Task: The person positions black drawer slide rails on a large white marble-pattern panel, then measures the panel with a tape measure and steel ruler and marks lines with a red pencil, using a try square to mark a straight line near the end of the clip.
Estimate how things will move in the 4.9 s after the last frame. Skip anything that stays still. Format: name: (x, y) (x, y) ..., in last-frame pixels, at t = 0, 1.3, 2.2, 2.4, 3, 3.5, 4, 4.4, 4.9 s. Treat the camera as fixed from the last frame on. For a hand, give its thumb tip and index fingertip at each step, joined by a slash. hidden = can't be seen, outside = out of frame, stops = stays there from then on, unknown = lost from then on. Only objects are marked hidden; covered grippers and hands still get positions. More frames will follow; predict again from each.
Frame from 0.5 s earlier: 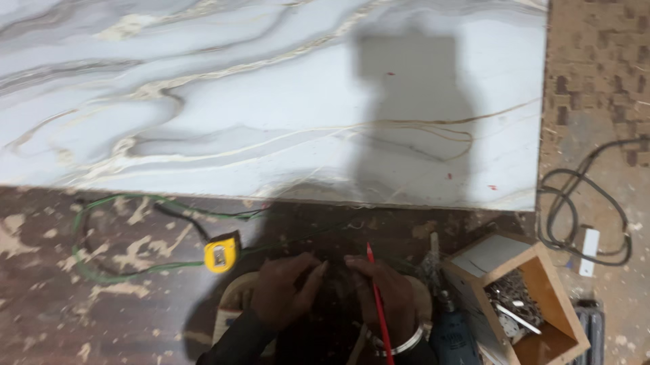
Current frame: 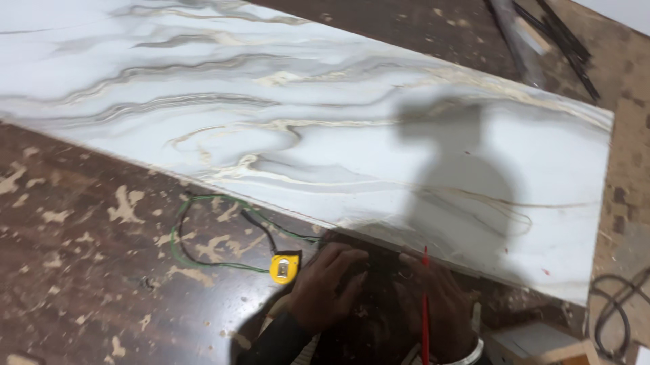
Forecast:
red pencil: (426, 304) (454, 243) (404, 291) outside outside outside outside outside (541, 318)
metal try square: hidden hidden hidden hidden outside outside outside outside (494, 193)
left hand: (362, 278)/(363, 254) (415, 210)/(429, 174) (327, 257)/(333, 235) (385, 281)/(402, 263) (432, 364)/outside (387, 328)/(428, 328) (426, 353)/(467, 340) outside/(593, 306) (408, 255)/(439, 229)
right hand: (400, 286)/(406, 258) (424, 236)/(456, 200) (385, 267)/(382, 249) (468, 331)/(463, 314) outside outside outside outside (534, 287)/(541, 288)

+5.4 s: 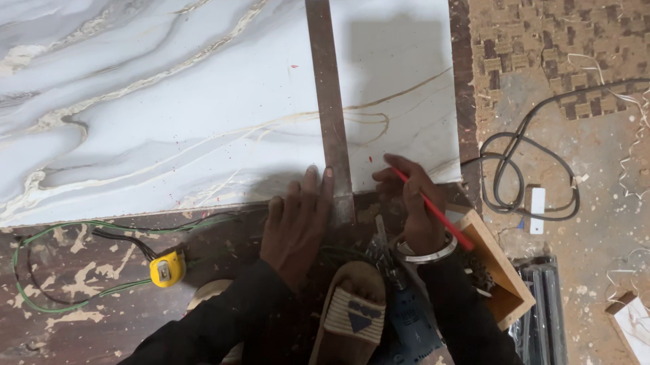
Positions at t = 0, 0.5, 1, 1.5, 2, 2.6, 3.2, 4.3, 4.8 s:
red pencil: (431, 207) (425, 184) (421, 185) (418, 184) (418, 173) (414, 214) (418, 180) (423, 217) (390, 191)
metal try square: (330, 106) (350, 106) (344, 107) (344, 113) (345, 112) (345, 112) (344, 113) (326, 115) (260, 119)
left hand: (311, 209)/(324, 172) (330, 202)/(344, 169) (329, 202)/(339, 167) (327, 199)/(338, 165) (327, 197)/(338, 166) (327, 198)/(338, 167) (329, 198)/(338, 166) (309, 200)/(319, 164) (251, 205)/(264, 168)
right hand: (417, 179)/(392, 159) (397, 169)/(387, 171) (394, 173)/(385, 175) (393, 172)/(383, 177) (386, 165)/(382, 176) (387, 201)/(382, 210) (388, 166)/(383, 171) (395, 205)/(384, 215) (362, 182)/(355, 182)

